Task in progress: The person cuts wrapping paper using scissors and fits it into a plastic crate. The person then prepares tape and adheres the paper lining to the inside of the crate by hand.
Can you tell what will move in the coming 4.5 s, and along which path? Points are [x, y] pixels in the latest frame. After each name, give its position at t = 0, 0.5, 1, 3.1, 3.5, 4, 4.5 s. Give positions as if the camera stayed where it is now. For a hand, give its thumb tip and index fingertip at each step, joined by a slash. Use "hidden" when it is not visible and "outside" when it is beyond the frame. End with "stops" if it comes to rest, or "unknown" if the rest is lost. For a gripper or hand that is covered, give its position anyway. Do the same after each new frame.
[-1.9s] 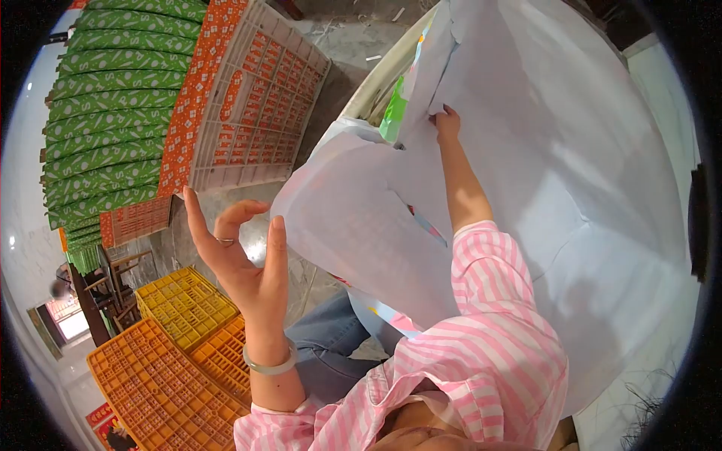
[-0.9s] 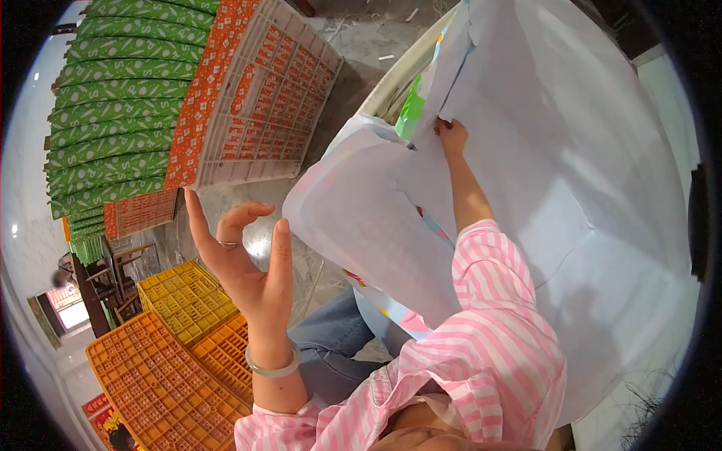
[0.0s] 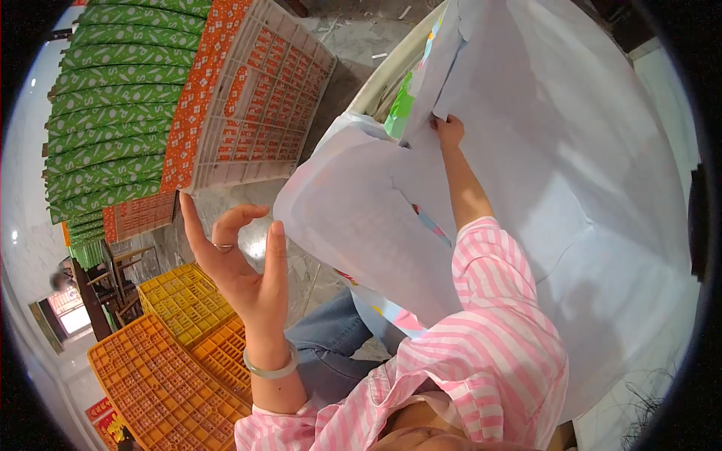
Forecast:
right hand: [436, 116]/[438, 119] [437, 117]/[439, 117] [438, 117]/[441, 115] [430, 119]/[451, 107] [432, 116]/[449, 111] [432, 117]/[432, 118] [432, 114]/[430, 117]

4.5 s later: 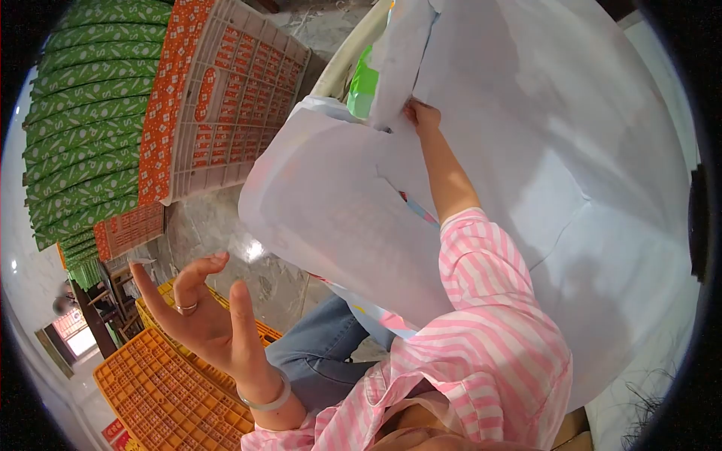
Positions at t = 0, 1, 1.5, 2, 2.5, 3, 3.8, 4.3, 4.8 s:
white-backed wrapping paper lining: [496, 177] [496, 176] [495, 175] [496, 175] [497, 174] [501, 167] [498, 168] [501, 167] [512, 148]
small piece of tape: [140, 262] [142, 258] [145, 253] [143, 253] [140, 264] [132, 261] [157, 248] hidden hidden
left hand: [236, 281]/[141, 260] [238, 279]/[143, 258] [240, 280]/[145, 255] [241, 278]/[144, 253] [236, 286]/[142, 260] [230, 283]/[134, 257] [255, 278]/[156, 246] unknown
right hand: [412, 98]/[411, 101] [416, 95]/[414, 99] [414, 98]/[412, 96] [412, 94]/[412, 98] [413, 98]/[411, 100] [420, 125]/[418, 128] [409, 90]/[419, 79] [403, 106]/[413, 96] [428, 105]/[429, 98]

